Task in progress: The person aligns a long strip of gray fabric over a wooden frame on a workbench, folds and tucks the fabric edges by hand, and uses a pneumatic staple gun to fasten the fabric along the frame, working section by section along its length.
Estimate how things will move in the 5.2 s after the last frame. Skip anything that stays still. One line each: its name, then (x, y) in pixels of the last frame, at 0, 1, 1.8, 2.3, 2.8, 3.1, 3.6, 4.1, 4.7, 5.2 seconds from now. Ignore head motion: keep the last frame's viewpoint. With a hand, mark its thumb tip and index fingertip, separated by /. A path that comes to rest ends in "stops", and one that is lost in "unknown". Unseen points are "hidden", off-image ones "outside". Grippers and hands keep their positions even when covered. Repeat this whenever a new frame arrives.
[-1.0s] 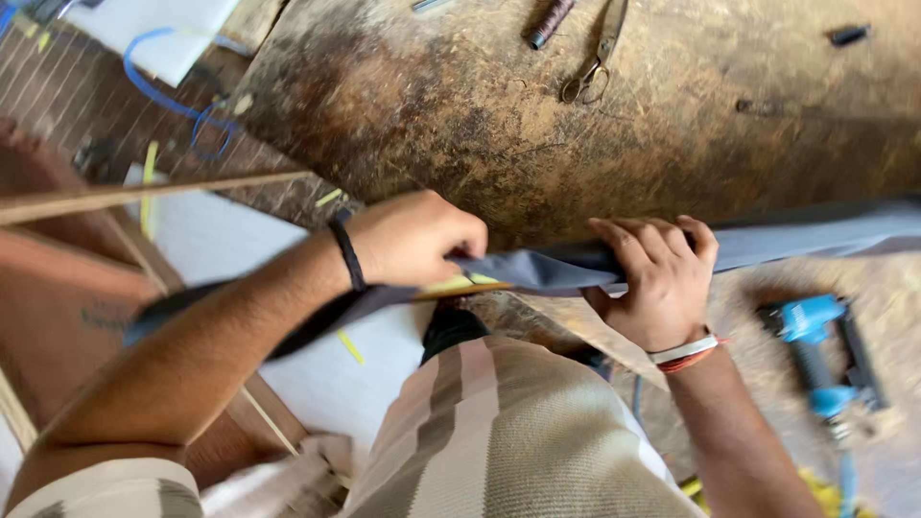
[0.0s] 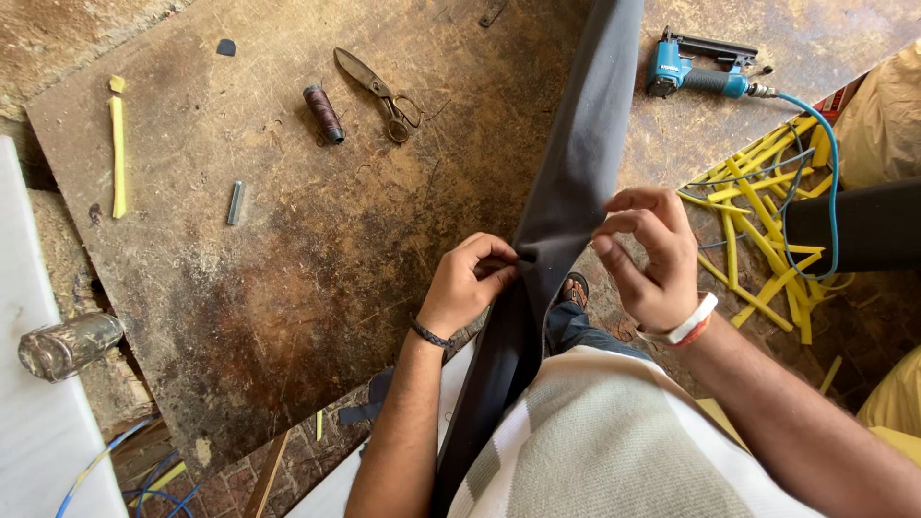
long gray fabric strip wrapped over a wooden frame: (548, 248) (552, 261) (568, 244) (570, 253) (570, 260) (575, 257) (569, 255) (568, 258) (572, 254) (566, 259)
left hand: (514, 263)/(514, 257) (542, 276)/(538, 259) (557, 259)/(553, 257) (565, 261)/(556, 262) (563, 290)/(556, 272) (566, 271)/(563, 271) (570, 271)/(562, 271) (569, 274)/(561, 274) (563, 269)/(559, 268) (570, 257)/(561, 207)
right hand: (588, 238)/(594, 228) (594, 261)/(594, 251) (607, 279)/(618, 300) (635, 236)/(650, 270) (581, 279)/(599, 312) (632, 272)/(622, 292) (594, 301)/(583, 275) (594, 308)/(594, 285) (604, 279)/(618, 288) (555, 282)/(561, 294)

